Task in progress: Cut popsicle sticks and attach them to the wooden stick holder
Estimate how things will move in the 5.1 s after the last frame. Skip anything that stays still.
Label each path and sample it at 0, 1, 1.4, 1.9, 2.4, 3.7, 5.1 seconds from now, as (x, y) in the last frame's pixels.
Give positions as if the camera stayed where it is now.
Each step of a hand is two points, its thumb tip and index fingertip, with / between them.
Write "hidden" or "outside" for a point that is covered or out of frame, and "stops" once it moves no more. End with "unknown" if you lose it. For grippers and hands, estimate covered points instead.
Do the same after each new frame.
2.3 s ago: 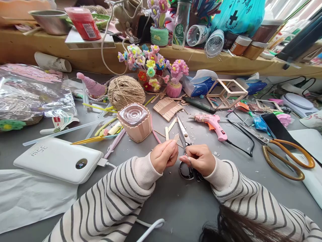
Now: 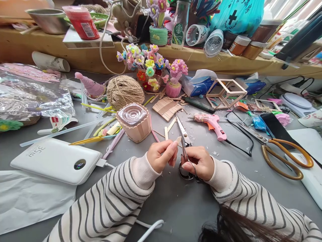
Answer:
short popsicle stick piece: (178, 141) (178, 140) (174, 135) (175, 137) stops
left hand: (178, 144)/(174, 163) (178, 144)/(174, 162) (171, 138)/(180, 141) (176, 139)/(178, 145) (177, 142)/(178, 147) (178, 143)/(177, 151) (178, 143)/(177, 151)
right hand: (182, 166)/(188, 168) (181, 164)/(192, 166) (179, 154)/(189, 164) (178, 164)/(186, 165) (177, 165)/(186, 166) (178, 165)/(188, 167) (176, 161)/(193, 165)

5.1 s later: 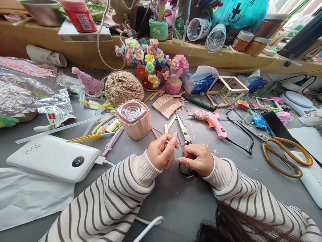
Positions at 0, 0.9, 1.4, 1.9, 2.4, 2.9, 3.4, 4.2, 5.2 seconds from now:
small metal scissors: (184, 153) (184, 153) (184, 153) (183, 152) (185, 147) (185, 148) (185, 151) stops
left hand: (178, 141)/(177, 149) (176, 141)/(177, 148) (176, 140)/(177, 148) (174, 139)/(176, 147) (171, 136)/(178, 135) (174, 136)/(176, 142) (179, 139)/(179, 146) (178, 140)/(177, 149) (176, 138)/(176, 147)
right hand: (176, 159)/(193, 163) (178, 164)/(189, 165) (178, 160)/(194, 164) (177, 161)/(191, 163) (179, 150)/(189, 162) (180, 157)/(187, 164) (183, 161)/(184, 166) (181, 165)/(188, 165) (177, 164)/(189, 165)

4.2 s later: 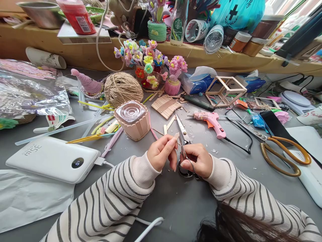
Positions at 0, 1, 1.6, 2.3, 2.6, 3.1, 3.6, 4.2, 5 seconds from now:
right hand: (180, 165)/(188, 165) (176, 164)/(188, 165) (177, 164)/(190, 165) (176, 156)/(193, 162) (179, 159)/(190, 163) (177, 160)/(192, 163) (177, 160)/(191, 163) (175, 159)/(193, 162) (178, 158)/(188, 164)

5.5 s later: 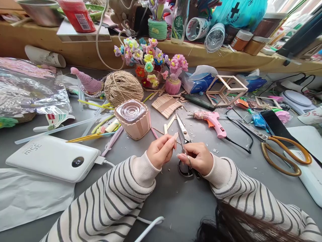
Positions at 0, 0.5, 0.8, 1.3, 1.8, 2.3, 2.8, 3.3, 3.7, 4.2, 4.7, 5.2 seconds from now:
small metal scissors: (184, 150) (184, 150) (184, 149) (188, 142) (186, 143) (182, 153) stops
left hand: (177, 138)/(175, 149) (177, 138)/(176, 148) (176, 138)/(175, 148) (172, 135)/(178, 137) (173, 135)/(175, 140) (176, 140)/(175, 150) (177, 140)/(174, 152) stops
right hand: (176, 155)/(191, 162) (176, 158)/(190, 162) (176, 155)/(194, 161) (179, 146)/(182, 153) (180, 150)/(183, 159) (179, 166)/(180, 166) (178, 165)/(186, 166) (175, 157)/(189, 164) (178, 164)/(186, 165) (176, 162)/(189, 164) (174, 158)/(192, 163) (177, 162)/(188, 165)

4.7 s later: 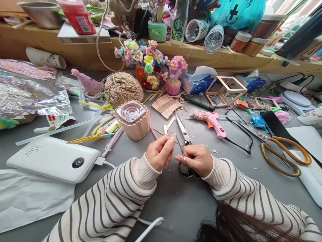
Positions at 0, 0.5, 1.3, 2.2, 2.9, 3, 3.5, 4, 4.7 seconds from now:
short popsicle stick piece: (174, 136) (175, 137) (166, 131) (175, 136) stops
left hand: (176, 139)/(172, 152) (176, 140)/(173, 152) (167, 135)/(173, 142) (173, 138)/(176, 147) (174, 140)/(174, 153) (173, 139)/(174, 152) (174, 140)/(176, 151) (174, 141)/(174, 154) (173, 141)/(171, 154)
right hand: (174, 159)/(192, 163) (177, 162)/(188, 165) (177, 152)/(187, 163) (177, 163)/(184, 165) (175, 160)/(192, 163) (175, 159)/(192, 163) (175, 160)/(188, 164) (177, 161)/(189, 165) (179, 164)/(188, 166)

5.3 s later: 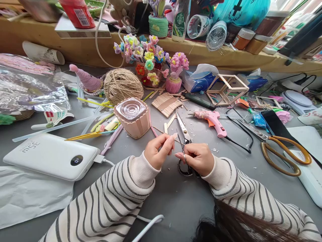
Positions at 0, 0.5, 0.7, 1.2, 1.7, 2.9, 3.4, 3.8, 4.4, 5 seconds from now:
short popsicle stick piece: (175, 136) (173, 134) (175, 135) (175, 136) (175, 136) (176, 138) (176, 138) (176, 137) (169, 131) (174, 135)
left hand: (174, 138)/(172, 150) (172, 138)/(174, 147) (174, 139)/(173, 149) (175, 140)/(176, 150) (175, 140)/(174, 151) (176, 141)/(173, 155) (175, 141)/(172, 155) (176, 140)/(173, 153) (167, 134)/(175, 138) (174, 139)/(172, 153)
right hand: (176, 153)/(193, 162) (178, 161)/(186, 164) (179, 163)/(185, 165) (177, 164)/(185, 166) (178, 165)/(186, 166) (178, 164)/(187, 166) (176, 164)/(189, 165) (175, 154)/(193, 162) (178, 151)/(186, 163) (179, 164)/(184, 164)

